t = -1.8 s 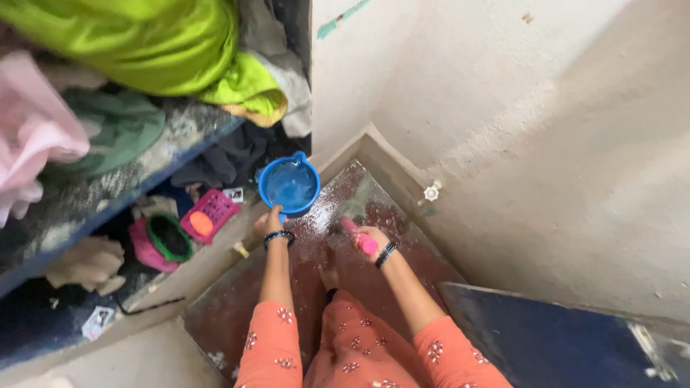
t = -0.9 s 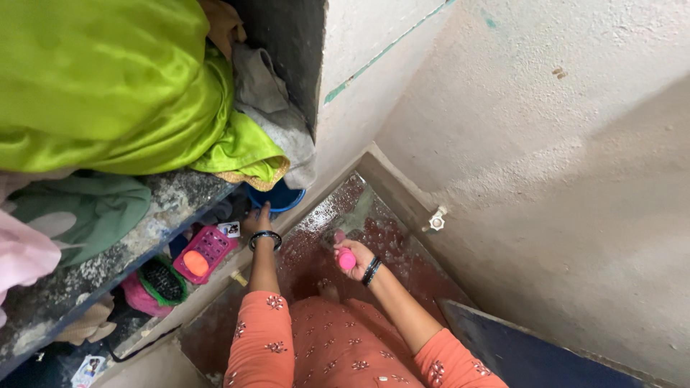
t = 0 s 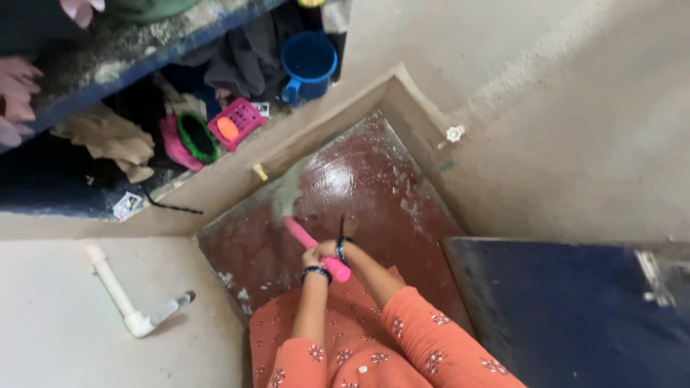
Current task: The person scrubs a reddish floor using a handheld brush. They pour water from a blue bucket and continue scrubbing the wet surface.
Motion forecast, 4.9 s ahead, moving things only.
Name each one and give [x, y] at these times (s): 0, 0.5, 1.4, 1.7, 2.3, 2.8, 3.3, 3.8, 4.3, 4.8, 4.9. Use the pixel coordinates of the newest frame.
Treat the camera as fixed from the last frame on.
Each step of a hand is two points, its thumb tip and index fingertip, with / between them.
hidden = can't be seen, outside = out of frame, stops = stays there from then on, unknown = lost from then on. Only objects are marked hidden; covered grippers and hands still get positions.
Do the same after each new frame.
pink-handled scrubbing broom: [299, 231] [363, 226] [391, 218] [383, 190] [409, 187] [400, 194] [366, 221] [380, 219] [381, 232] [354, 251] [336, 265]
left hand: [325, 239]/[323, 239] [381, 251]/[382, 250] [389, 234]/[391, 234] [395, 218]/[395, 213] [371, 209]/[366, 203] [359, 240]/[356, 231] [365, 243]/[358, 236] [374, 248]/[362, 238] [407, 246]/[390, 251] [349, 288]/[350, 281] [341, 300]/[342, 293]
right hand: [312, 262]/[310, 264] [363, 251]/[360, 246] [374, 236]/[375, 228] [390, 227]/[394, 212] [405, 227]/[413, 213] [407, 224]/[415, 213] [398, 261]/[396, 253] [384, 265]/[382, 258] [411, 260]/[405, 257] [380, 297]/[373, 279] [368, 304]/[360, 285]

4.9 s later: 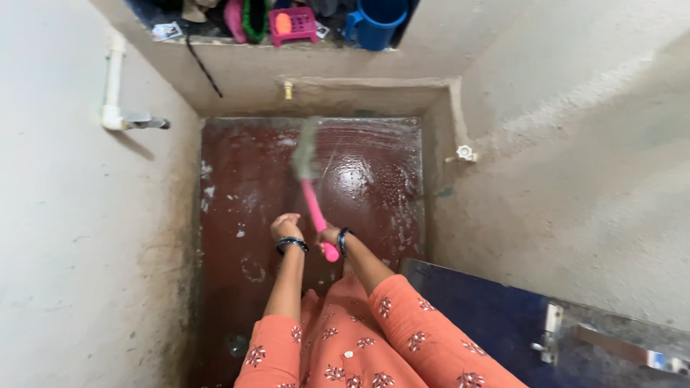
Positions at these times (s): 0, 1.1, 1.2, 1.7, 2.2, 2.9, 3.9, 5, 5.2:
pink-handled scrubbing broom: [308, 191] [238, 182] [238, 177] [230, 174] [230, 174] [338, 180] [339, 196] [313, 178] [365, 181]
left hand: [295, 218]/[299, 213] [228, 215]/[231, 219] [228, 216]/[232, 219] [225, 215]/[229, 216] [231, 201]/[241, 209] [353, 216]/[353, 220] [367, 230]/[371, 233] [344, 219]/[347, 207] [365, 211]/[365, 200]
right hand: [314, 238]/[317, 221] [273, 214]/[277, 207] [272, 208]/[272, 195] [240, 214]/[243, 198] [235, 220]/[236, 210] [338, 212]/[327, 217] [350, 231]/[344, 233] [334, 216]/[328, 219] [352, 211]/[351, 205]

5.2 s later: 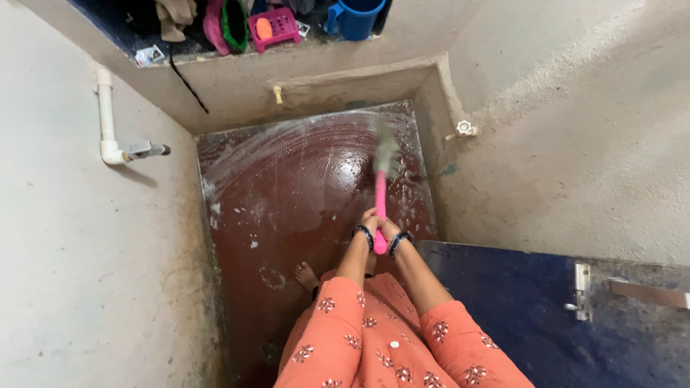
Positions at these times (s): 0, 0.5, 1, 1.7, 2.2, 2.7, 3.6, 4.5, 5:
pink-handled scrubbing broom: [381, 183] [266, 189] [240, 183] [211, 192] [201, 196] [269, 171] [221, 198] [335, 169] [242, 188]
left hand: [383, 214]/[381, 201] [294, 220]/[297, 220] [232, 229]/[232, 230] [211, 241]/[208, 239] [208, 238]/[206, 236] [250, 214]/[246, 210] [240, 224]/[235, 222] [269, 207]/[267, 203] [262, 205]/[255, 203]
right hand: [372, 216]/[369, 210] [286, 227]/[282, 221] [260, 219]/[258, 208] [242, 231]/[239, 220] [225, 241]/[223, 240] [278, 189]/[278, 191] [245, 233]/[243, 235] [317, 202]/[320, 199] [268, 214]/[263, 213]

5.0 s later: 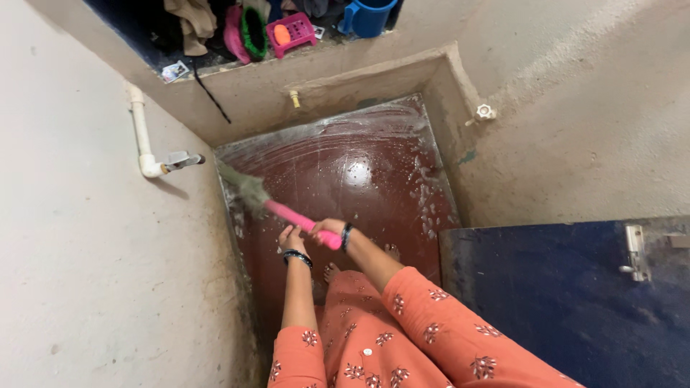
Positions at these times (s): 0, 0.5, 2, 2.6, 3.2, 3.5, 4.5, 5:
pink-handled scrubbing broom: [276, 209] [412, 166] [454, 154] [421, 96] [451, 59] [460, 49] stops
left hand: [297, 223]/[290, 221] [350, 208]/[344, 204] [394, 128]/[393, 132] [387, 67]/[382, 66] [418, 24]/[425, 18] [419, 17]/[424, 12] [424, 19]/[426, 19] [435, 14]/[444, 19]
right hand: [305, 230]/[300, 230] [403, 179]/[404, 183] [447, 170]/[442, 171] [419, 84]/[413, 86] [456, 36]/[436, 43] [467, 29]/[449, 39] [450, 33]/[454, 27] [452, 41]/[457, 34]

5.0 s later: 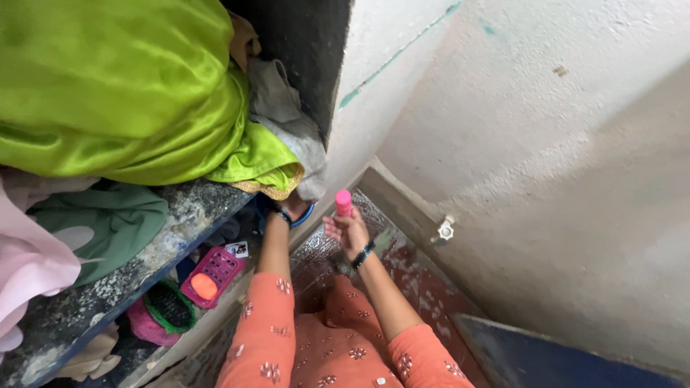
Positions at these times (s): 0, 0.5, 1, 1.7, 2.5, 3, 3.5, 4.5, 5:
pink-handled scrubbing broom: [346, 216] [349, 244] [337, 290] [335, 298] [362, 344] [415, 376] [362, 352] [345, 340] [392, 382]
left hand: [309, 187]/[320, 181] [356, 258]/[355, 225] [337, 297]/[332, 303] [350, 343]/[344, 342] outside outside outside [353, 380]/[351, 380] outside
right hand: [337, 218]/[340, 205] [348, 245]/[350, 229] [336, 303]/[331, 297] [331, 344]/[323, 345] [348, 381]/[346, 367] outside outside outside outside

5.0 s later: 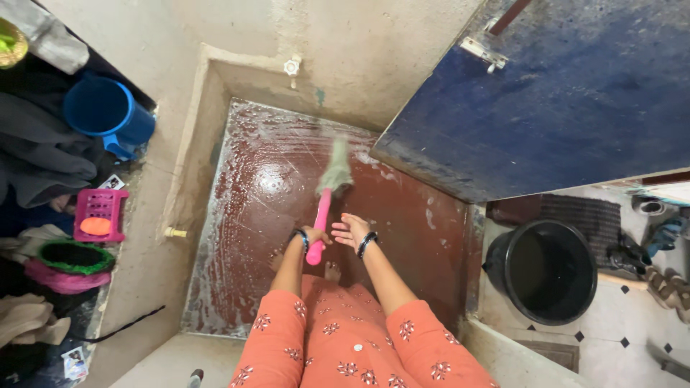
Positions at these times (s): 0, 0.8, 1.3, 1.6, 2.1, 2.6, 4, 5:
pink-handled scrubbing broom: [326, 199] [258, 180] [236, 167] [236, 155] [223, 161] [313, 178] [278, 191] [260, 177]
left hand: [332, 243]/[328, 243] [290, 220]/[285, 221] [265, 204]/[255, 200] [268, 193]/[260, 188] [252, 188]/[245, 187] [310, 202]/[312, 204] [264, 203]/[260, 194] [259, 202]/[257, 196]
right hand: [345, 217]/[343, 214] [319, 202]/[316, 199] [303, 196]/[301, 192] [316, 199]/[313, 195] [294, 198]/[291, 193] [303, 199]/[303, 198] [284, 213]/[284, 215] [297, 223]/[291, 208]

